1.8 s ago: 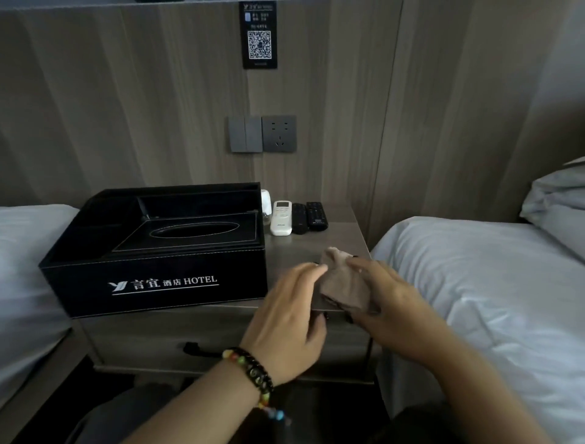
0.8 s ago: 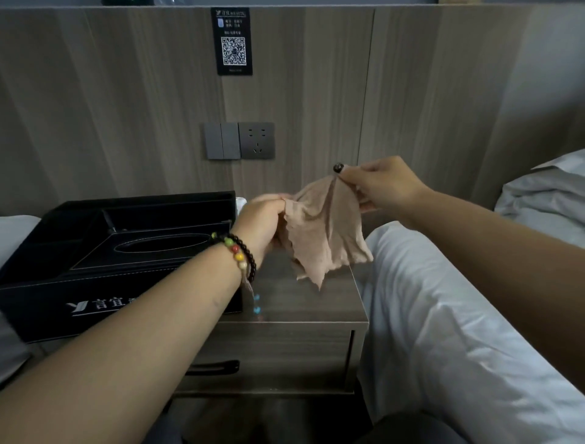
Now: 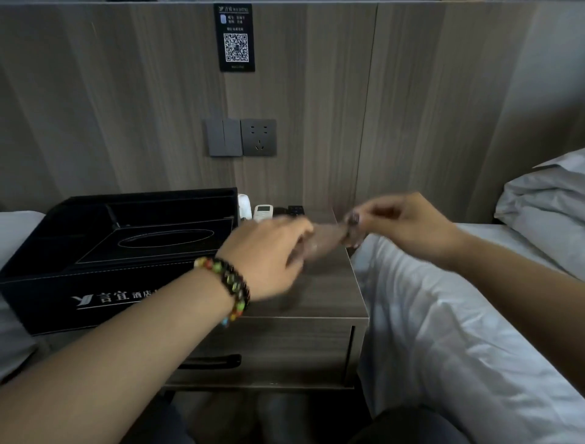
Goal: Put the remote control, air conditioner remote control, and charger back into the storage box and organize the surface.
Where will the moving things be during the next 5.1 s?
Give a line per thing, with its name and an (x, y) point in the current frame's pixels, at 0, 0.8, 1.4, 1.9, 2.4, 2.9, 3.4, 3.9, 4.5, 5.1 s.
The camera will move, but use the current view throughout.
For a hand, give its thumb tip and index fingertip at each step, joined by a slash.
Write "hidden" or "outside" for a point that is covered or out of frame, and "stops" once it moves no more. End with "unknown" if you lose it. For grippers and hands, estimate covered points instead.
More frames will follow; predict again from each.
beige rag: (322, 240) (379, 294) stops
black hotel storage box: (128, 258) (68, 254) (130, 206) (160, 195) (172, 195) stops
white air conditioner remote: (263, 213) (263, 213) (263, 213) (263, 213) (263, 213) (263, 213) (263, 213) (260, 215) (257, 222) (223, 229)
left hand: (307, 252)/(316, 228) (117, 292)/(116, 259) (163, 224)/(159, 197) (185, 208)/(181, 186) (197, 207)/(192, 185) (203, 207)/(199, 186) (188, 214)/(183, 183) (181, 231)/(185, 210) (181, 230)/(187, 213) (220, 226)/(230, 219)
right hand: (354, 222)/(350, 225) (142, 273)/(146, 235) (173, 214)/(180, 192) (194, 199)/(200, 186) (206, 197)/(212, 187) (212, 198)/(215, 183) (312, 202)/(316, 198) (262, 225)/(273, 221) (261, 232)/(267, 237) (223, 260)/(230, 259)

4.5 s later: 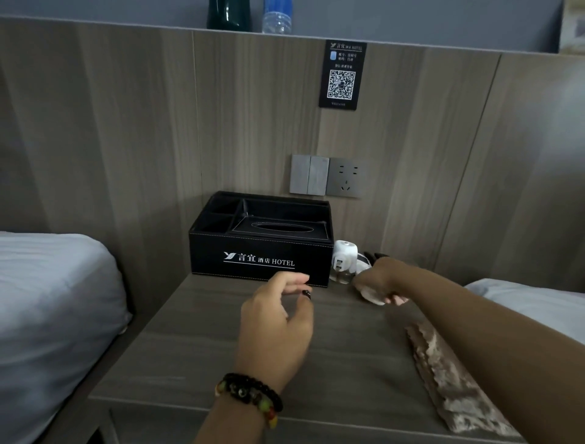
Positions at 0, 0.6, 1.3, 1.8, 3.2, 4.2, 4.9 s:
white air conditioner remote: (367, 282) (371, 303) (275, 286) (212, 202) (219, 199) (223, 195) (223, 195)
large black remote: (380, 257) (380, 257) (380, 257) (380, 257) (380, 257) (380, 257) (398, 272)
left hand: (304, 294)/(314, 275) (352, 293)/(357, 283) (274, 275)/(280, 254) (204, 244)/(195, 228) (226, 262)/(224, 231) (361, 318)/(371, 296) (318, 292)/(325, 276)
right hand: (364, 291)/(378, 301) (373, 346)/(374, 343) (265, 227)/(271, 199) (216, 154)/(214, 154) (196, 177)/(228, 154) (404, 265)/(409, 245) (402, 281)/(416, 251)

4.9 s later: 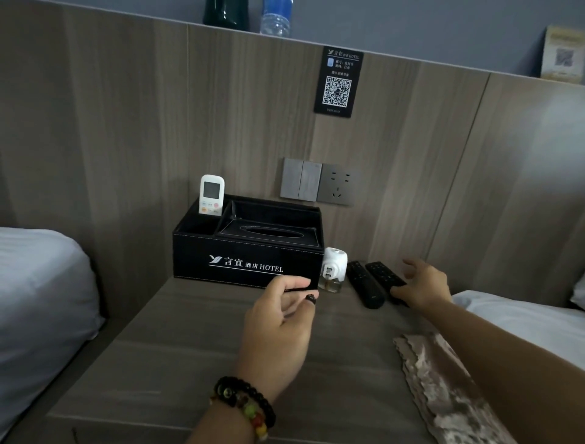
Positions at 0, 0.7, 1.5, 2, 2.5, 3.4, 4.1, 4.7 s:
large black remote: (388, 282) (331, 287) (291, 291) (274, 290) (223, 260) (133, 236) (164, 254) (168, 256)
slim black remote: (365, 285) (365, 285) (358, 277) (358, 270) (273, 286) (194, 246) (210, 179) (201, 205)
left hand: (309, 301)/(317, 284) (319, 279)/(330, 275) (286, 277)/(292, 272) (270, 270)/(261, 257) (231, 243)/(252, 246) (168, 226)/(181, 212) (189, 243)/(123, 233) (192, 244)/(163, 229)
right hand: (390, 291)/(404, 261) (321, 331)/(366, 281) (356, 288)/(367, 273) (352, 282)/(381, 249) (267, 329)/(290, 264) (204, 248)/(189, 178) (212, 184)/(224, 143) (205, 199)/(207, 190)

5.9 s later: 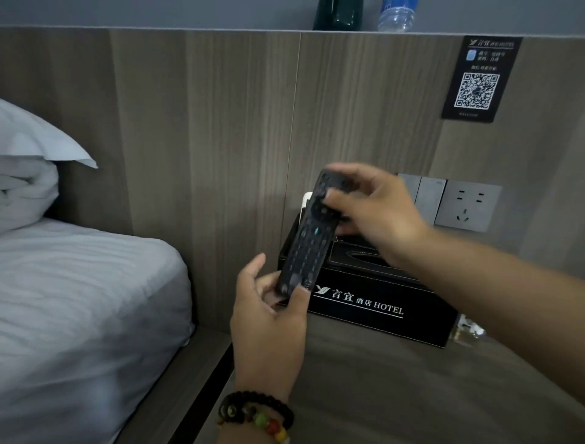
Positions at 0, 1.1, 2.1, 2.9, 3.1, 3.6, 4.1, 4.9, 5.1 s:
large black remote: (314, 233) (303, 233) (331, 235) (331, 235) (331, 235) (331, 235) (331, 235) (319, 216) (321, 215)
white plug-in charger: (469, 330) hidden (476, 320) (307, 229) (304, 230) (305, 233) (303, 236) (316, 232) (316, 231)
left hand: (306, 287)/(270, 251) (300, 289)/(286, 270) (366, 309)/(355, 275) (310, 289)/(263, 249) (304, 285)/(266, 247) (310, 259)/(287, 220) (307, 242)/(289, 219) (324, 235)/(314, 227) (324, 233)/(314, 226)
right hand: (325, 194)/(323, 170) (300, 224)/(302, 206) (461, 338)/(461, 291) (304, 244)/(310, 203) (302, 244)/(305, 205) (312, 242)/(303, 204) (331, 199)/(328, 201) (321, 215)/(321, 210) (324, 213)/(322, 211)

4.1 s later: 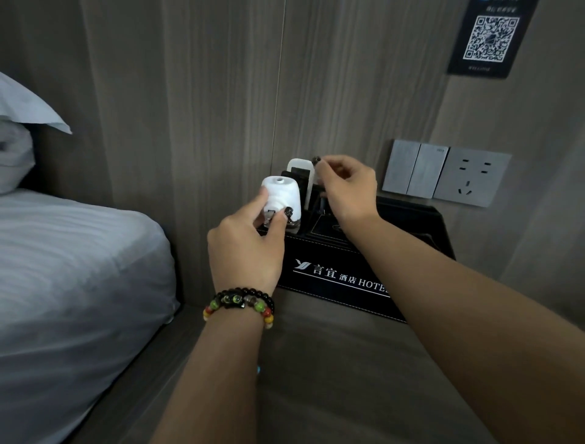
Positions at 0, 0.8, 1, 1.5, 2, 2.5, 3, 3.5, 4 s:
beige rag: outside outside outside outside outside outside outside outside (537, 341)
large black remote: (294, 180) (295, 177) (299, 176) (301, 181) (305, 192) stops
white plug-in charger: (281, 203) (294, 199) (293, 198) (285, 205) (297, 207) stops
left hand: (283, 209)/(264, 184) (302, 201)/(293, 193) (302, 199)/(292, 192) (293, 206)/(285, 208) (346, 220)/(311, 176) outside outside outside outside/(473, 394)
right hand: (316, 165)/(313, 166) (305, 182)/(305, 178) (308, 181)/(306, 178) (306, 182)/(304, 178) (577, 303)/(555, 292) outside outside outside (533, 336)/(531, 315)

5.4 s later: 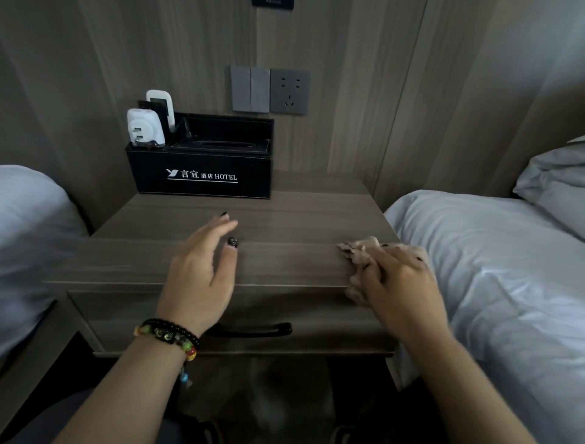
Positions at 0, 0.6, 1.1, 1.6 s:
beige rag: (377, 267) (360, 292) (369, 286) (385, 285)
left hand: (230, 242)/(236, 218) (346, 302)/(343, 266) (358, 305)/(357, 246) (395, 318)/(369, 247)
right hand: (375, 263)/(366, 261) (376, 302)/(349, 265) (376, 310)/(360, 257) (396, 275)/(378, 256)

